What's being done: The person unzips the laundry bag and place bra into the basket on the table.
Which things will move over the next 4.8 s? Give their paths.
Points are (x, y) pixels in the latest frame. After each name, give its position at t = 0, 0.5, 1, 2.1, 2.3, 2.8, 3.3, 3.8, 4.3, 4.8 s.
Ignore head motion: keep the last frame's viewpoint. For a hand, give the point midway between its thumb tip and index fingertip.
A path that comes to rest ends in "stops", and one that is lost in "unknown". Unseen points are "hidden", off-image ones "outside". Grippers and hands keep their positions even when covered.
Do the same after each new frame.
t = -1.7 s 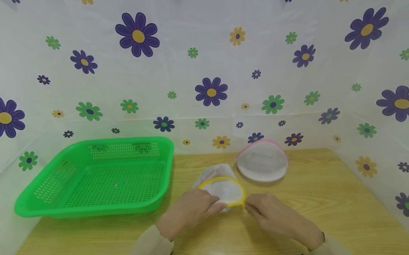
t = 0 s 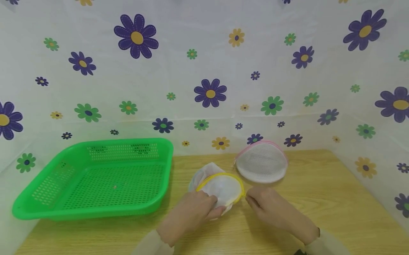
white mesh laundry bag with yellow zipper: (218, 186) (218, 186) (217, 186) (218, 187) (218, 189) (219, 198) (218, 195) (225, 201) (231, 211) (233, 202)
left hand: (209, 203) (209, 204) (210, 204) (212, 205) (202, 208) (202, 198) (212, 224) (204, 230) (205, 234) (206, 214)
right hand: (241, 197) (240, 200) (238, 204) (232, 213) (234, 212) (240, 194) (237, 189) (237, 191) (240, 196) (245, 196)

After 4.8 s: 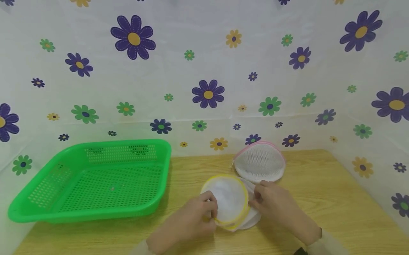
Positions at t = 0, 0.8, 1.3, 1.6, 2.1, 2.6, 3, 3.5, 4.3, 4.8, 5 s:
white mesh laundry bag with yellow zipper: (231, 203) (232, 201) (232, 201) (232, 201) (230, 202) (228, 205) (226, 207) (223, 206) (230, 209) stops
pale pink satin bra: hidden (240, 192) (240, 192) (240, 192) (238, 195) (235, 198) (229, 199) (227, 198) (236, 200) (238, 195) (236, 195)
left hand: (204, 215) (194, 192) (206, 227) (202, 205) (217, 214) (211, 221) (210, 220) (205, 218) (205, 213) stops
right hand: (243, 197) (252, 196) (255, 193) (249, 185) (225, 190) (228, 198) (224, 199) (224, 202) (235, 199) (242, 197) (239, 197)

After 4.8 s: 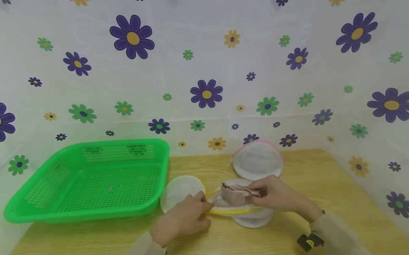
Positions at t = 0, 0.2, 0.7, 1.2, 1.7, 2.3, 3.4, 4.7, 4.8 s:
white mesh laundry bag with yellow zipper: (229, 208) (228, 206) (224, 207) (225, 202) (223, 197) stops
pale pink satin bra: (236, 193) (235, 194) (229, 190) (226, 183) (228, 180) (228, 174) (230, 145) (193, 110) (189, 109)
left hand: (205, 209) (206, 211) (200, 215) (201, 210) (173, 197) (123, 206) (118, 206) stops
right hand: (240, 196) (237, 195) (229, 193) (224, 182) (228, 180) (229, 173) (235, 149) (202, 116) (198, 115)

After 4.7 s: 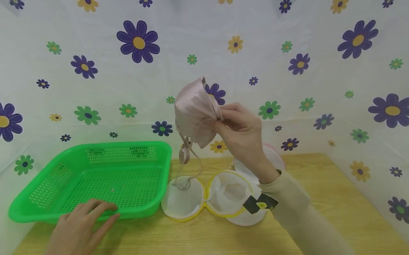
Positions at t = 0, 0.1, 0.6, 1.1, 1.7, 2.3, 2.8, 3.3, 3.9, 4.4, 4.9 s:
pale pink satin bra: (196, 113) (192, 112) (176, 104) (155, 86) (138, 107) (136, 145) (132, 174) (139, 192) stops
right hand: (205, 120) (201, 119) (185, 110) (164, 94) (150, 112) (143, 144) (141, 171) (149, 172) (177, 184) (169, 178) (169, 173)

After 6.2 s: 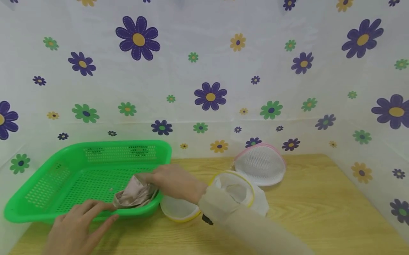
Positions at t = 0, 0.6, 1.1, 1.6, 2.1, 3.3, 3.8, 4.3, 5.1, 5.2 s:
white mesh laundry bag with yellow zipper: (231, 190) (231, 190) (231, 190) (223, 207) (209, 192) (205, 175) (210, 173) stops
white mesh laundry bag with pink zipper: (260, 165) (260, 165) (260, 165) (260, 165) (260, 165) (260, 165) (260, 165) (261, 169) (266, 188) (266, 192)
right hand: (147, 176) (175, 175) (228, 186) (228, 214) (210, 195) (207, 176) (234, 147) (253, 159) (265, 184) (264, 187)

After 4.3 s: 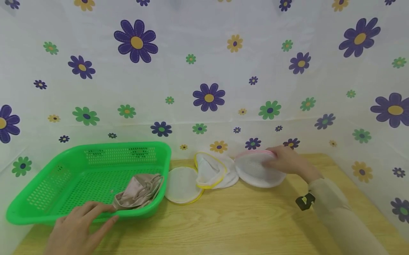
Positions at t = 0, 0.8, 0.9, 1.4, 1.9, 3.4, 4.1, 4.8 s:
white mesh laundry bag with pink zipper: (259, 169) (265, 187) (264, 191) (252, 207) (234, 215) (208, 217) (207, 213) (208, 212)
left hand: (117, 209) (118, 209) (117, 209) (117, 210) (133, 211) (203, 226) (212, 210) (215, 209)
right hand: (252, 159) (265, 184) (264, 187) (255, 199) (230, 204) (208, 192) (221, 193) (227, 224)

